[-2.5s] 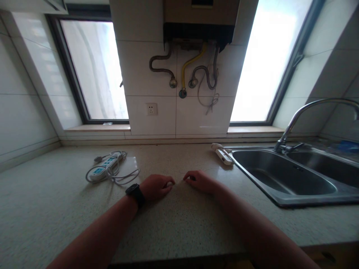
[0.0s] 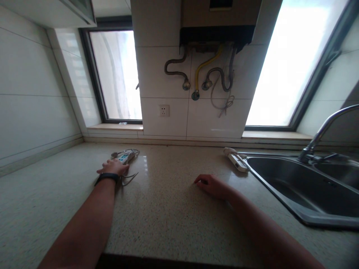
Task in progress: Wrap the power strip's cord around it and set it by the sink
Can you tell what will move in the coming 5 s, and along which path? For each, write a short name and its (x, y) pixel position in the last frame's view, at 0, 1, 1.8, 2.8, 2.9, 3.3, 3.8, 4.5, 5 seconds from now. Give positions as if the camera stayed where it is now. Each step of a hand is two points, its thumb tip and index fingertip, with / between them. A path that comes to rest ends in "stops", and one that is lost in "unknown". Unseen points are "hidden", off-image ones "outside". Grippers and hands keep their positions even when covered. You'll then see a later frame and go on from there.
white power strip with blue sockets and grey cord: (121, 160) (171, 160) (182, 173) (183, 177) (184, 175) (184, 174) (184, 176) stops
left hand: (130, 165)/(117, 162) (162, 170)/(167, 154) (170, 180)/(180, 164) (172, 183)/(176, 169) (171, 184)/(174, 167) (167, 168)/(164, 171) (163, 156)/(163, 162) (155, 154)/(152, 156) (153, 156)/(150, 156)
right hand: (199, 185)/(196, 184) (199, 180)/(195, 178) (198, 197)/(195, 165) (201, 176)/(206, 159) (203, 174)/(208, 158) (205, 170)/(212, 157) (203, 174)/(208, 158) (204, 193)/(202, 164) (209, 184)/(207, 163)

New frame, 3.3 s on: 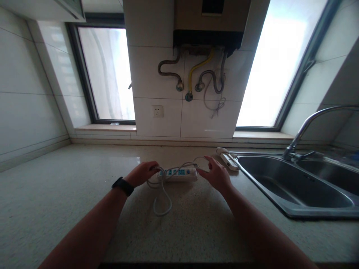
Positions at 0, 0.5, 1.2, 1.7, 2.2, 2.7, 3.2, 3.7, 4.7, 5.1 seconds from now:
left hand: (160, 169)/(158, 172) (157, 156)/(156, 163) (148, 155)/(145, 157) (147, 157)/(142, 157) (155, 156)/(154, 162) (150, 163)/(146, 165) (132, 159)/(129, 164) (184, 179)/(188, 168) (174, 170)/(174, 170) (177, 172)/(175, 170)
right hand: (199, 170)/(205, 157) (196, 174)/(201, 158) (197, 193)/(195, 164) (202, 184)/(200, 163) (201, 178)/(199, 157) (200, 177)/(200, 158) (201, 174)/(201, 157) (195, 178)/(193, 160) (199, 179)/(198, 175) (198, 172)/(196, 165)

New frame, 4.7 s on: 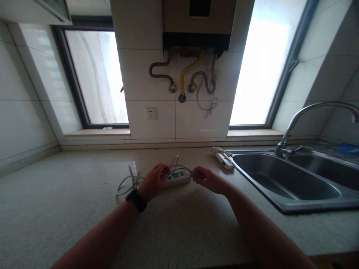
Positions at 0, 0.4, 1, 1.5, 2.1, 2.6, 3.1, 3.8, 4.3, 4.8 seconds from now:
white power strip with blue sockets and grey cord: (174, 179) (176, 178) (175, 178) (175, 177) (170, 180) (175, 179) (176, 179) (165, 175) stops
left hand: (169, 172)/(169, 172) (172, 174)/(170, 172) (172, 172)/(171, 174) (173, 172)/(171, 176) (153, 158)/(154, 162) (175, 195)/(172, 194) (172, 186)/(171, 181) (161, 167)/(163, 159) (158, 166)/(158, 163) (160, 169)/(159, 160)
right hand: (195, 180)/(194, 177) (193, 173)/(191, 166) (187, 175)/(184, 168) (188, 177)/(184, 166) (193, 170)/(191, 168) (200, 159)/(197, 166) (207, 156)/(201, 161) (200, 163)/(195, 167) (191, 173)/(188, 176) (183, 192)/(180, 186)

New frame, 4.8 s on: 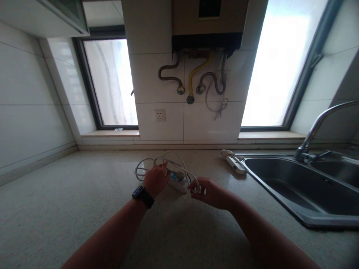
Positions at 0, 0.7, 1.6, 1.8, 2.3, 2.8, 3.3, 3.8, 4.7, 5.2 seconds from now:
left hand: (169, 172)/(168, 163) (166, 168)/(173, 165) (176, 169)/(181, 170) (176, 169)/(181, 171) (175, 169)/(181, 173) (166, 163)/(172, 168) (165, 162)/(169, 167) (164, 161)/(167, 168) (174, 177)/(174, 177) (173, 176)/(175, 172)
right hand: (192, 197)/(189, 191) (193, 201)/(185, 195) (191, 175)/(185, 172) (187, 180)/(180, 179) (191, 178)/(187, 174) (219, 161)/(215, 159) (217, 170)/(211, 165) (207, 194)/(202, 190) (193, 191)/(185, 177) (188, 191)/(187, 187)

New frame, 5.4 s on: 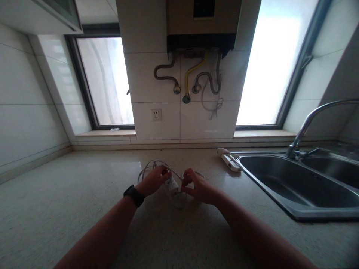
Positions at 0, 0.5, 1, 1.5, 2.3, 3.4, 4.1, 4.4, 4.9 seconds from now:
white power strip with blue sockets and grey cord: (171, 184) (177, 181) (177, 181) (186, 171) (199, 179) (185, 181) (175, 173) (176, 174) (172, 173)
left hand: (170, 173)/(170, 173) (163, 184)/(168, 171) (161, 173)/(157, 174) (163, 168)/(162, 167) (157, 164)/(155, 167) (157, 163)/(157, 165) (162, 162)/(161, 167) (164, 162)/(164, 167) (163, 163)/(165, 163)
right hand: (182, 191)/(183, 179) (188, 181)/(187, 180) (186, 199)/(189, 183) (193, 181)/(194, 168) (217, 157)/(218, 157) (189, 182)/(190, 175) (176, 185)/(177, 179) (180, 203)/(178, 176) (173, 187)/(170, 175)

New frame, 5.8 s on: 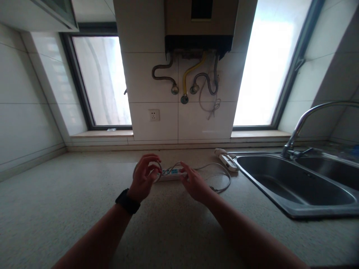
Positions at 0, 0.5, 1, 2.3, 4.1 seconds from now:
white power strip with blue sockets and grey cord: (173, 174) (170, 174) (168, 175) (169, 173) (167, 180)
left hand: (156, 170)/(159, 160) (155, 164)/(164, 158) (144, 156)/(148, 155) (158, 162)/(162, 169) (108, 159)/(114, 163)
right hand: (182, 177)/(181, 163) (182, 181)/(175, 169) (186, 172)/(185, 171) (199, 163)/(199, 161) unknown

